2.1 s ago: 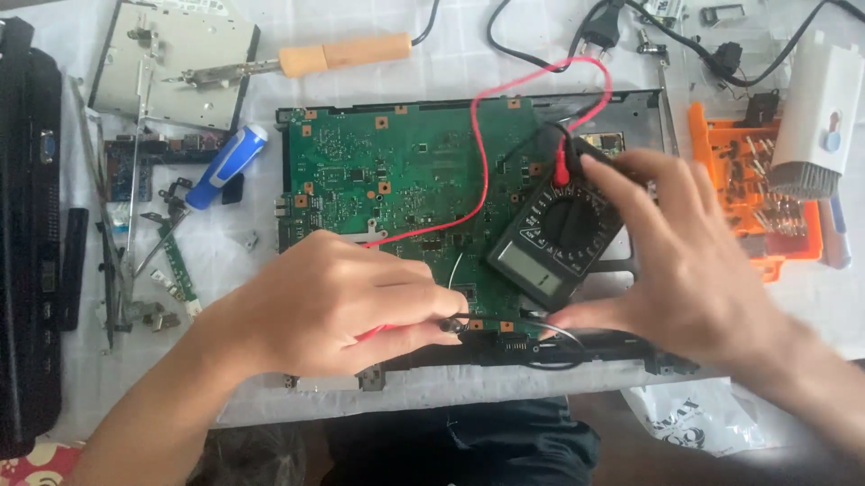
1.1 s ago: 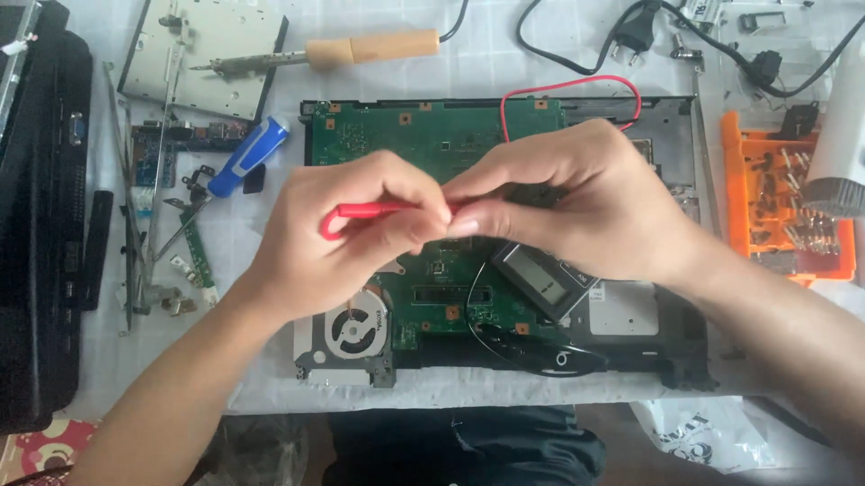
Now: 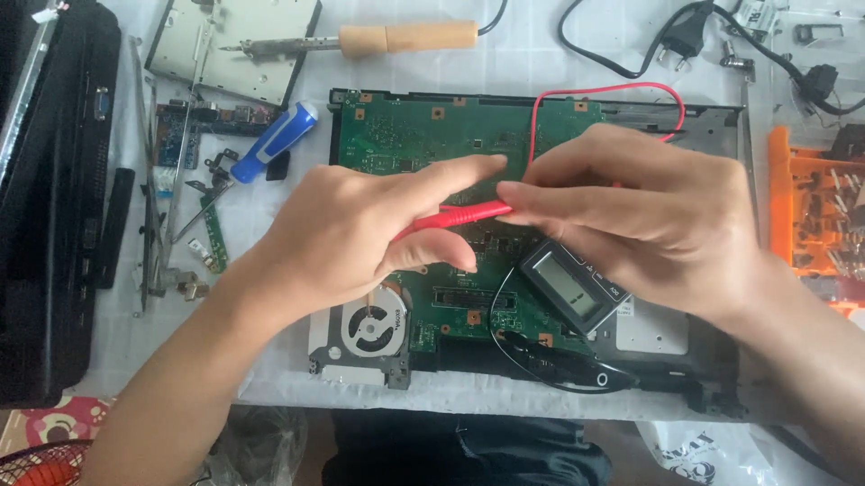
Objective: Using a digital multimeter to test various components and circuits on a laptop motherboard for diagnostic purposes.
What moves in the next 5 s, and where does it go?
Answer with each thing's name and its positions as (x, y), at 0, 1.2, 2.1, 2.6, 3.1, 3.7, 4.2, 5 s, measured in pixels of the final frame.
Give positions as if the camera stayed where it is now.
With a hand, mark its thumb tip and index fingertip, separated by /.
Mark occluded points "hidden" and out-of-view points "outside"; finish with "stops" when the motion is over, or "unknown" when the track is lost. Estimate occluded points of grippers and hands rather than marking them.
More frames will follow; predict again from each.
black digital multimeter: (595, 265) (582, 237) (590, 240) stops
red test probe: (459, 216) (399, 200) (399, 198) (390, 192) (390, 190) stops
black test probe: (570, 369) (570, 369) (546, 380) (557, 381) (559, 380) (557, 378) (555, 378) (570, 380)
left hand: (471, 265)/(489, 172) (401, 188)/(343, 241) (412, 186)/(349, 237) (405, 175)/(339, 232) (404, 177)/(335, 232) (407, 171)/(341, 223) stops
right hand: (531, 217)/(507, 197) (641, 399)/(594, 302) (548, 395)/(533, 375) (537, 389)/(553, 360) (538, 403)/(553, 363) (537, 396)/(554, 361) (534, 395)/(550, 358) (539, 381)/(553, 346)

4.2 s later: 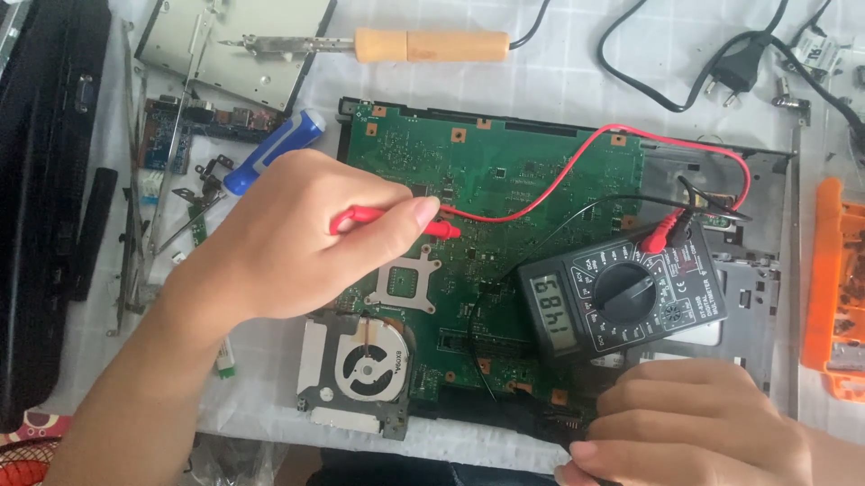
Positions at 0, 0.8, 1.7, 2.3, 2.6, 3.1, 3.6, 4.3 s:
black test probe: (574, 451) (593, 458) (587, 425) (588, 427) (588, 428) (588, 431) (589, 439) (591, 444)
left hand: (424, 210)/(347, 263) (426, 212)/(346, 263) (424, 218)/(363, 283) (430, 221)/(347, 274) (426, 220)/(369, 281) (423, 213)/(351, 270) (425, 211)/(347, 261) (426, 214)/(343, 261)
right hand: (552, 476)/(577, 442) (560, 462)/(581, 428) (571, 450)/(582, 405) (577, 446)/(582, 413) (576, 448)/(582, 409) (577, 448)/(584, 409) (587, 450)/(582, 421) (573, 456)/(579, 420)

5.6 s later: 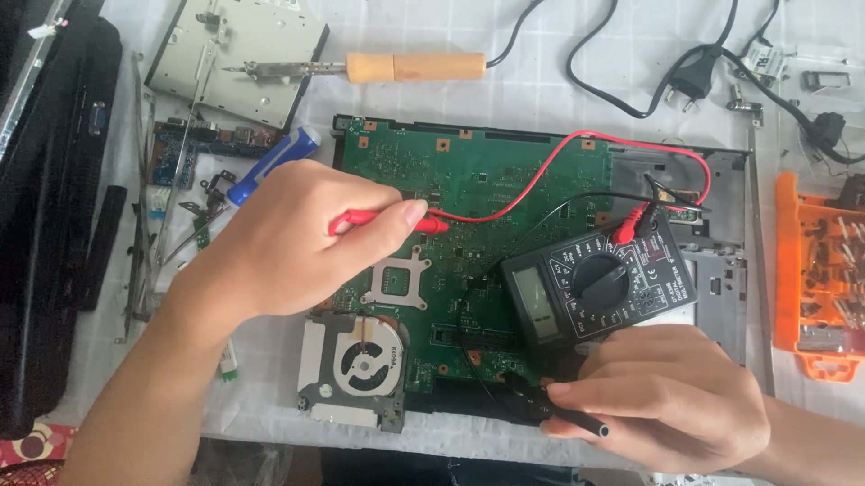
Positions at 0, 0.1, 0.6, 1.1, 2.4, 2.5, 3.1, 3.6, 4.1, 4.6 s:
left hand: (409, 209)/(339, 254) (411, 210)/(337, 255) (414, 212)/(341, 257) (413, 211)/(343, 260) (411, 211)/(334, 252) (410, 212)/(336, 257) (416, 211)/(347, 261) (418, 213)/(348, 259) (417, 212)/(343, 257) (402, 220)/(338, 274)

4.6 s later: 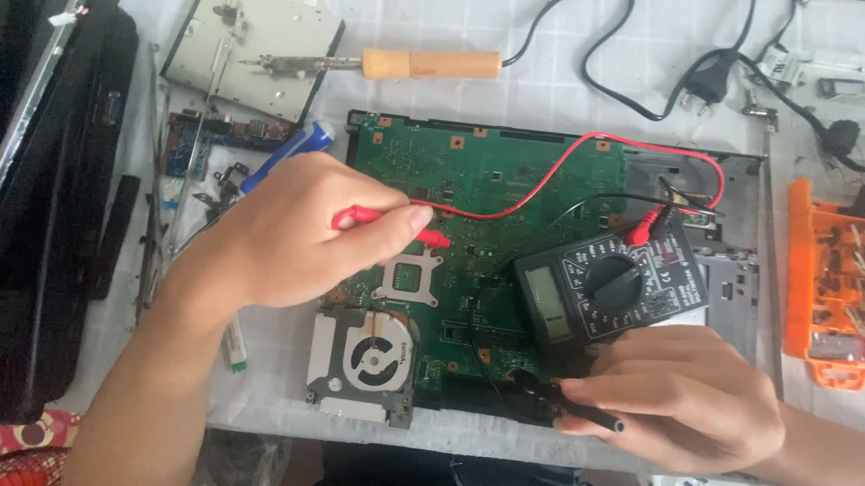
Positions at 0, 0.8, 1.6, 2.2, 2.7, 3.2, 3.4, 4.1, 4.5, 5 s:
red test probe: (401, 228) (392, 218) (398, 220) (414, 240) (420, 242) stops
left hand: (420, 216)/(354, 268) (411, 205)/(324, 246) (417, 207)/(340, 253) (433, 232)/(346, 256) (437, 235)/(363, 268) (438, 232)/(367, 271) (439, 235)/(368, 274) (439, 233)/(363, 269) stops

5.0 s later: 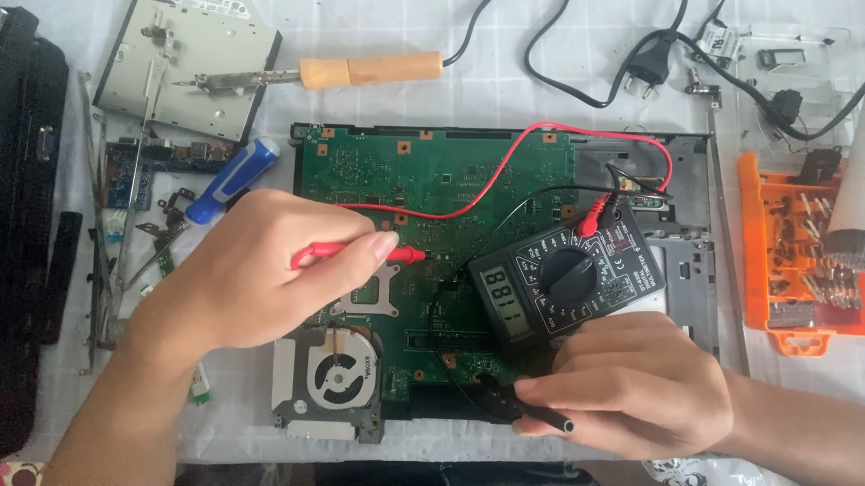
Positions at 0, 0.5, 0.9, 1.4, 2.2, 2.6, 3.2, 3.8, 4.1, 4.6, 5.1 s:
red test probe: (366, 252) (364, 253) (230, 190) outside (234, 279) (240, 282) (254, 309) (199, 265) stops
black test probe: (541, 412) (544, 413) (550, 409) (574, 409) (597, 399) (602, 399) (549, 405) (574, 406) (596, 400) stops
left hand: (381, 243)/(307, 285) (380, 244)/(308, 294) (230, 157)/(234, 257) (178, 172)/(157, 265) (255, 253)/(141, 315) (258, 257)/(165, 325) (271, 292)/(167, 331) (212, 237)/(135, 325) (220, 238)/(137, 314) stops
right hand: (532, 428)/(528, 388) (528, 426)/(524, 384) (542, 425)/(535, 376) (541, 420)/(545, 367) (567, 410)/(560, 365) (569, 413)/(570, 370) (524, 416)/(527, 373) (543, 419)/(552, 368) (588, 426)/(567, 371) (613, 424)/(582, 381) (607, 436)/(566, 371)

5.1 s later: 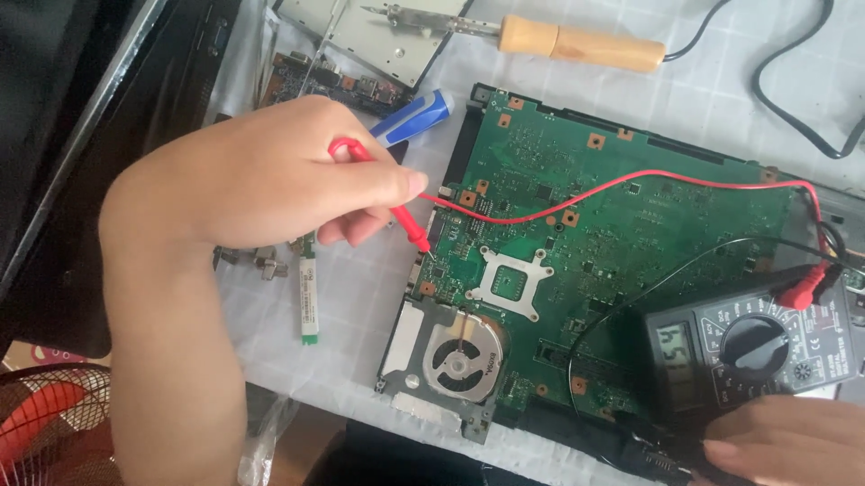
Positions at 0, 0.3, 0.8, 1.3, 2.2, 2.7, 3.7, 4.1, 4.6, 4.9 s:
red test probe: (397, 209) (401, 211) (405, 212) (420, 157) (425, 149) stops
left hand: (414, 185)/(332, 245) (419, 189)/(337, 252) (428, 189)/(340, 262) (430, 128)/(365, 219) (434, 121)/(378, 214) stops
right hand: outside/(690, 429) outside/(697, 441) (690, 482)/(707, 448) (683, 480)/(704, 441) (686, 480)/(711, 429) stops

